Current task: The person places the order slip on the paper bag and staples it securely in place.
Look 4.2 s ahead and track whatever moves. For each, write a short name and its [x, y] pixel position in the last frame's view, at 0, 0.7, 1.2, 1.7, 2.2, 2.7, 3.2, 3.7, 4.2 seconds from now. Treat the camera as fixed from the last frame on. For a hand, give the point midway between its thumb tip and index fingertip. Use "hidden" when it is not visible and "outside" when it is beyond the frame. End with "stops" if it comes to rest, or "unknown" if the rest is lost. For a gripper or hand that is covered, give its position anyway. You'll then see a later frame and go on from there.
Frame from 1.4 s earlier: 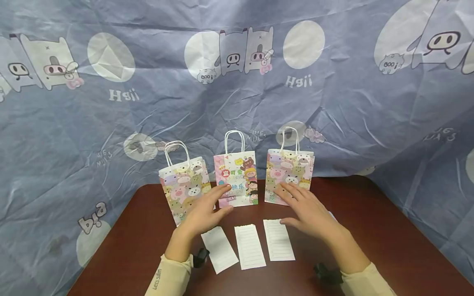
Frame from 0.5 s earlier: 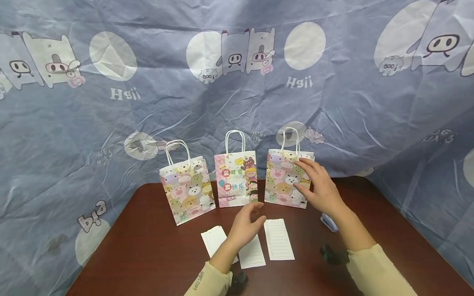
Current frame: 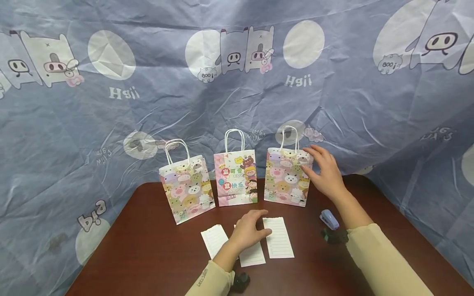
animal-print paper bag: [288, 177] [288, 177] [288, 177] [288, 177] [288, 177] [288, 178] [290, 179] [291, 181] [291, 187]
white lined order slip: [278, 238] [278, 238] [278, 238] [278, 236] [276, 234] [274, 234] [273, 224] [268, 219] [268, 209]
left hand: [275, 221] [272, 227] [273, 228] [272, 230] [271, 230] [270, 227] [269, 220] [265, 212] [263, 204]

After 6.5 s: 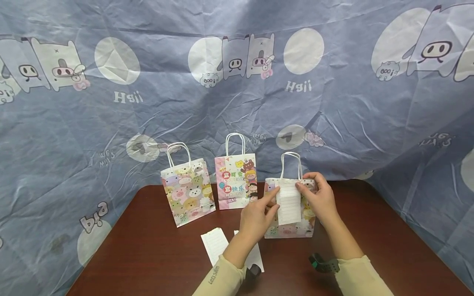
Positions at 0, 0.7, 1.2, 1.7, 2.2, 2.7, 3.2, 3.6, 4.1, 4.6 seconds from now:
left hand: [284, 196] [282, 179] [285, 184] [286, 185] [287, 187] [287, 187] [286, 187] stops
right hand: [305, 181] [306, 182] [306, 183] [307, 182] [307, 183] [314, 178] [335, 185] [339, 197] [337, 211] [334, 215]

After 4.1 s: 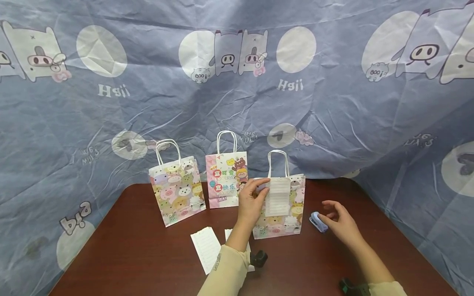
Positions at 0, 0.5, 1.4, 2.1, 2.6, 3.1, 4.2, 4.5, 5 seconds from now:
small blue stapler: [318, 221] [318, 221] [318, 221] [319, 214] [322, 206] [329, 198] [326, 193] [324, 193] [320, 191]
right hand: [326, 209] [323, 213] [321, 217] [324, 210] [330, 203] [338, 197] [334, 190] [332, 188] [323, 188]

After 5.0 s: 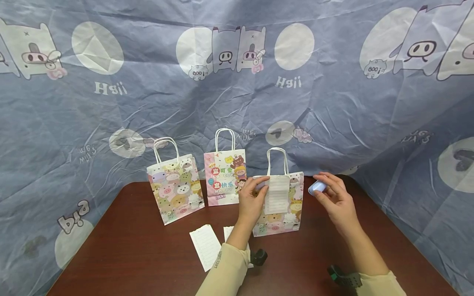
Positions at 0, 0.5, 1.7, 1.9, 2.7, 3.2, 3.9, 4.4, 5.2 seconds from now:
small blue stapler: [318, 188] [314, 182] [298, 180] [297, 179] [283, 176] stops
right hand: [321, 185] [320, 181] [301, 181] [299, 179] [285, 177] [284, 177] stops

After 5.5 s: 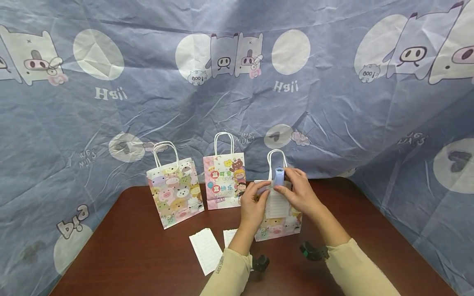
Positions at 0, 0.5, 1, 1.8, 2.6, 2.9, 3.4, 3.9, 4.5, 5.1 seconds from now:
animal-print paper bag: [278, 210] [279, 210] [278, 210] [278, 210] [278, 209] [278, 209] [277, 209] [278, 209] [279, 207] [280, 197]
white lined order slip: [278, 199] [278, 199] [278, 199] [277, 199] [277, 199] [278, 198] [277, 199] [278, 199] [279, 198] [279, 187]
small blue stapler: [279, 178] [279, 178] [279, 180] [278, 182] [278, 178] [282, 179] [296, 185] [310, 184] [315, 191] [319, 199]
left hand: [276, 187] [276, 188] [274, 188] [274, 187] [274, 187] [274, 187] [273, 187] [273, 187] [271, 184] [272, 174]
right hand: [281, 182] [282, 182] [281, 183] [280, 184] [279, 180] [282, 180] [295, 187] [314, 182] [320, 189] [322, 198]

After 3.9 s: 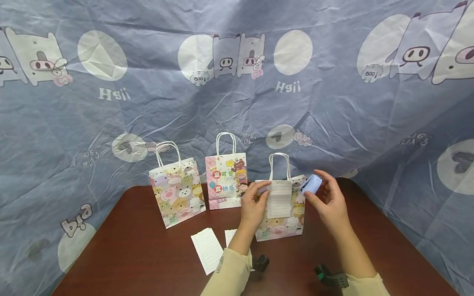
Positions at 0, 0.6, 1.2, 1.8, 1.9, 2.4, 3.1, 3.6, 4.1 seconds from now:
animal-print paper bag: [280, 209] [281, 207] [281, 197] [286, 191] stops
white lined order slip: [280, 199] [280, 198] [281, 188] [287, 182] stops
small blue stapler: [312, 184] [317, 192] [321, 200] [318, 216] [319, 217] [318, 219] [316, 223] stops
left hand: [275, 187] [272, 184] [274, 175] [277, 173] [277, 172] [277, 171] [276, 170] [267, 172] [262, 188]
right hand: [316, 182] [321, 190] [324, 198] [321, 213] [321, 215] [321, 216] [323, 220] [324, 218] [325, 216]

